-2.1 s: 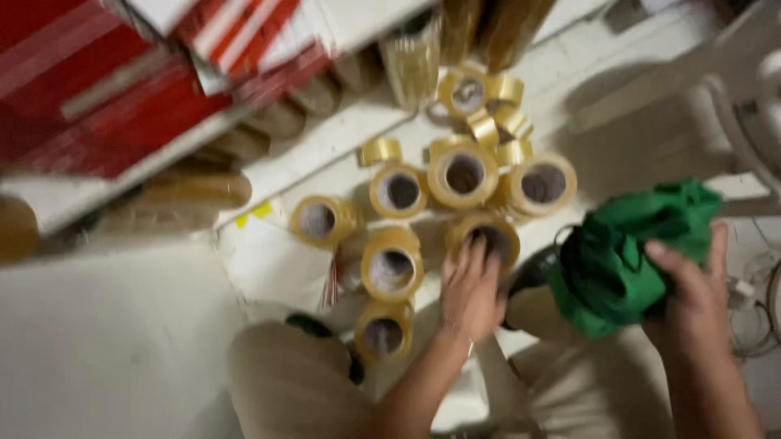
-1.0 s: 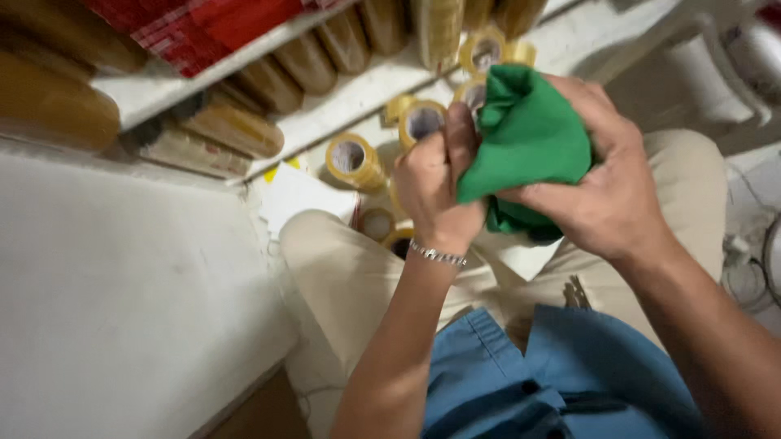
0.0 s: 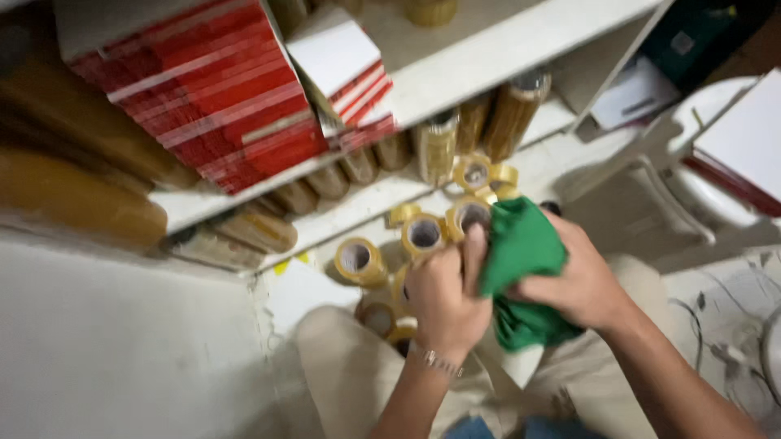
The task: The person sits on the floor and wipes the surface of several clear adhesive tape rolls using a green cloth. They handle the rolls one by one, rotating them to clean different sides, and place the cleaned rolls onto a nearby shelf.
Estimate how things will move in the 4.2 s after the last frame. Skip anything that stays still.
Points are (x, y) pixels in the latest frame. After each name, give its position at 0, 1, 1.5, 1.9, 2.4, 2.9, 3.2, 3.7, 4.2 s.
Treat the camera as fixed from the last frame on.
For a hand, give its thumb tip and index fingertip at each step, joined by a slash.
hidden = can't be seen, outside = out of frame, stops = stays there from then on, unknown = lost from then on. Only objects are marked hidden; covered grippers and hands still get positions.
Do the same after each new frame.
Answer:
green cloth: (525, 268) (562, 239) (564, 258) (586, 244) (577, 254) (541, 256) (544, 268) (572, 246) (573, 241)
clear yellowish tape roll: hidden (500, 265) (492, 266) (520, 267) (499, 274) (483, 255) (481, 267) (504, 277) (490, 270)
left hand: (476, 236)/(477, 289) (463, 224)/(453, 283) (444, 226)/(470, 268) (471, 217)/(494, 279) (462, 224)/(463, 282) (464, 208)/(461, 259) (459, 218)/(446, 276) (460, 233)/(460, 294) (418, 221)/(458, 265)
right hand: (515, 298)/(509, 243) (555, 264)/(516, 211) (559, 291)/(518, 229) (531, 273)/(529, 224) (561, 285)/(521, 224) (520, 290)/(495, 218) (530, 304)/(501, 239) (572, 257)/(517, 214) (572, 256)/(514, 214)

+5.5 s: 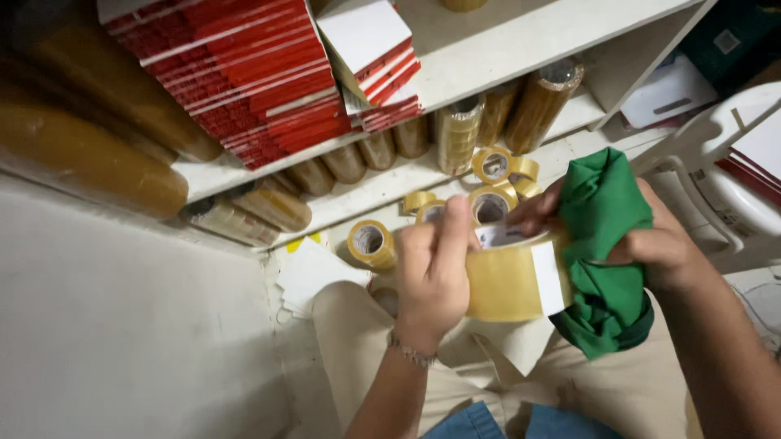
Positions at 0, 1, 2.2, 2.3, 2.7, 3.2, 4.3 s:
green cloth: (604, 248) (582, 253) (546, 258) (578, 250) (591, 258) (616, 259) (594, 268)
clear yellowish tape roll: (512, 271) (504, 266) (499, 245) (506, 266) (512, 269) (537, 270) (545, 257)
left hand: (456, 207)/(480, 263) (464, 217)/(485, 260) (483, 205)/(469, 265) (472, 221)/(456, 283) (473, 219)/(491, 262) (504, 217)/(480, 274) (542, 212)/(515, 266)
right hand: (612, 256)/(545, 217) (567, 266)/(536, 236) (527, 279)/(504, 235) (576, 265)/(519, 217) (580, 269)/(547, 233) (604, 276)/(558, 227) (572, 275)/(562, 237)

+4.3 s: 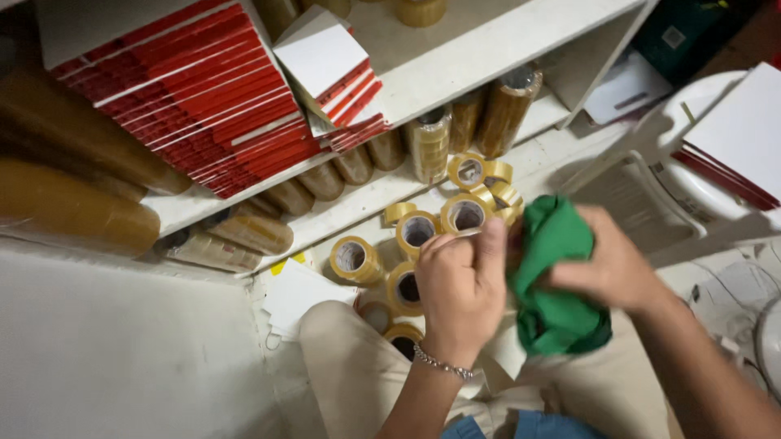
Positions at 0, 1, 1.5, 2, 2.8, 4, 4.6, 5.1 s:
green cloth: (559, 274) (565, 285) (565, 279) (574, 272) (582, 252) (568, 237) (545, 226) (569, 225)
clear yellowish tape roll: (508, 271) (496, 291) (486, 265) (495, 281) (497, 272) (491, 226) (485, 245) (503, 255)
left hand: (498, 229)/(482, 281) (476, 243)/(463, 304) (508, 239)/(497, 285) (450, 234)/(480, 279) (438, 220)/(462, 254) (461, 185)/(438, 249) (534, 228)/(487, 263) (439, 211)/(451, 260)
right hand: (539, 284)/(527, 247) (557, 307)/(515, 256) (550, 298)/(534, 247) (562, 280)/(525, 252) (578, 257)/(517, 229) (556, 206)/(542, 191) (511, 252)/(550, 145) (543, 237)/(531, 151)

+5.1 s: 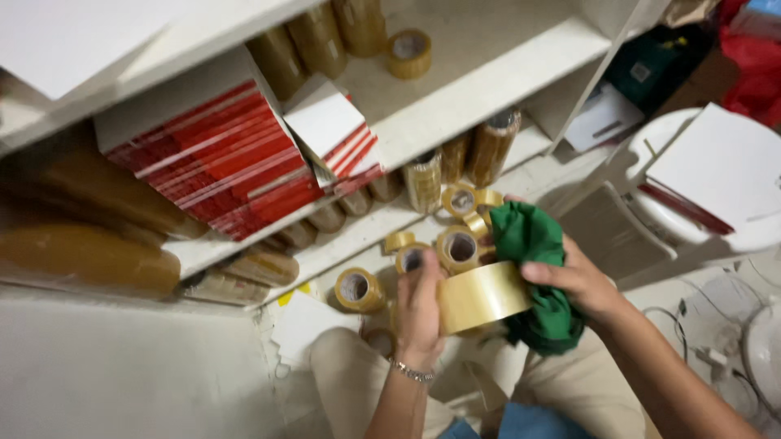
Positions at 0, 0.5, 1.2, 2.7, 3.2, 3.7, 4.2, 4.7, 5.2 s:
green cloth: (535, 271) (547, 283) (561, 309) (694, 161) hidden hidden hidden hidden hidden
clear yellowish tape roll: (483, 296) (493, 295) (498, 317) (491, 227) (528, 142) (533, 65) (529, 6) outside outside
left hand: (428, 259)/(440, 300) (494, 266)/(484, 303) (502, 321)/(491, 290) (500, 261)/(472, 239) (533, 169)/(512, 142) (526, 86)/(515, 64) (528, 30)/outside (529, 10)/outside (529, 30)/outside
right hand: (512, 284)/(502, 207) (511, 312)/(493, 228) (527, 330)/(500, 257) (671, 164)/(689, 127) (536, 180)/(545, 126) (532, 95)/(558, 50) (527, 57)/(552, 37) (526, 63)/(545, 41) (527, 54)/(545, 38)

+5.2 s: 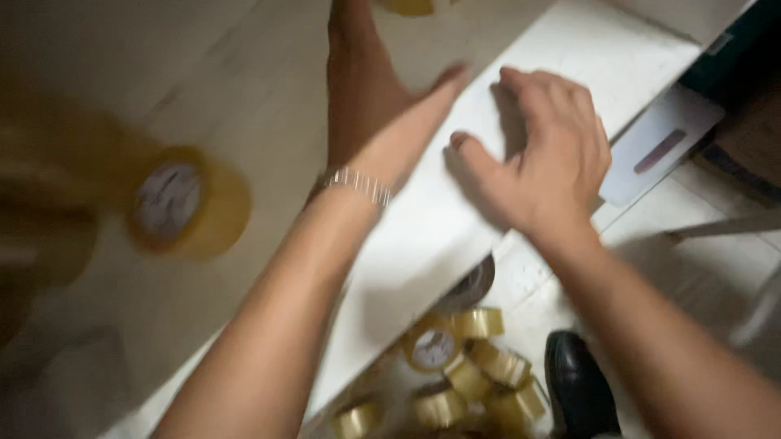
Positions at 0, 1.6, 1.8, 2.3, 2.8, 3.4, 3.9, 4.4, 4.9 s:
left hand: (459, 75)/(374, 4) outside outside unknown
right hand: (466, 149)/(505, 85) outside outside unknown

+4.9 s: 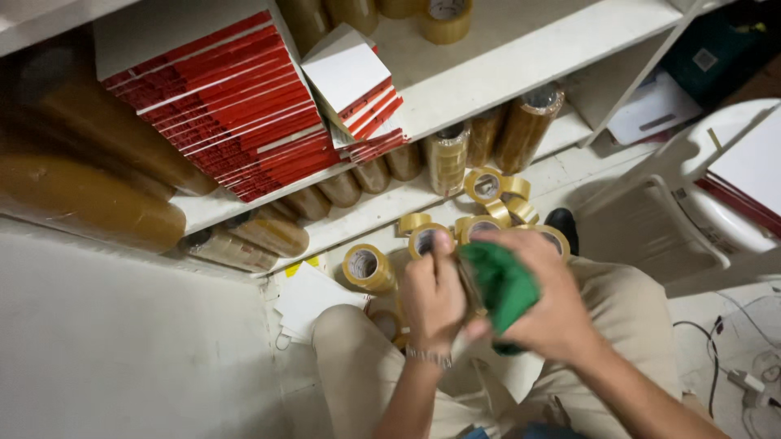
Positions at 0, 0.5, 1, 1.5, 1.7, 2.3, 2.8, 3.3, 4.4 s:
green cloth: (502, 287) (510, 275) (535, 277) (551, 253) (548, 254) (548, 259) (541, 264) (550, 258) (547, 223)
clear yellowish tape roll: (470, 288) (472, 292) (482, 292) (477, 264) (485, 257) (482, 262) (488, 264) (479, 264) (493, 219)
left hand: (440, 245)/(459, 295) (441, 252)/(444, 304) (451, 252)/(438, 310) (415, 227)/(429, 268) (453, 225)/(474, 253) (435, 216)/(440, 273) (466, 209)/(460, 277) (419, 217)/(443, 270) (451, 163)/(444, 232)
right hand: (464, 333)/(485, 231) (482, 352)/(478, 230) (504, 327)/(495, 224) (511, 307)/(508, 200) (521, 292)/(508, 210) (501, 319)/(494, 217) (501, 317)/(489, 220) (509, 319)/(490, 207) (520, 277)/(499, 172)

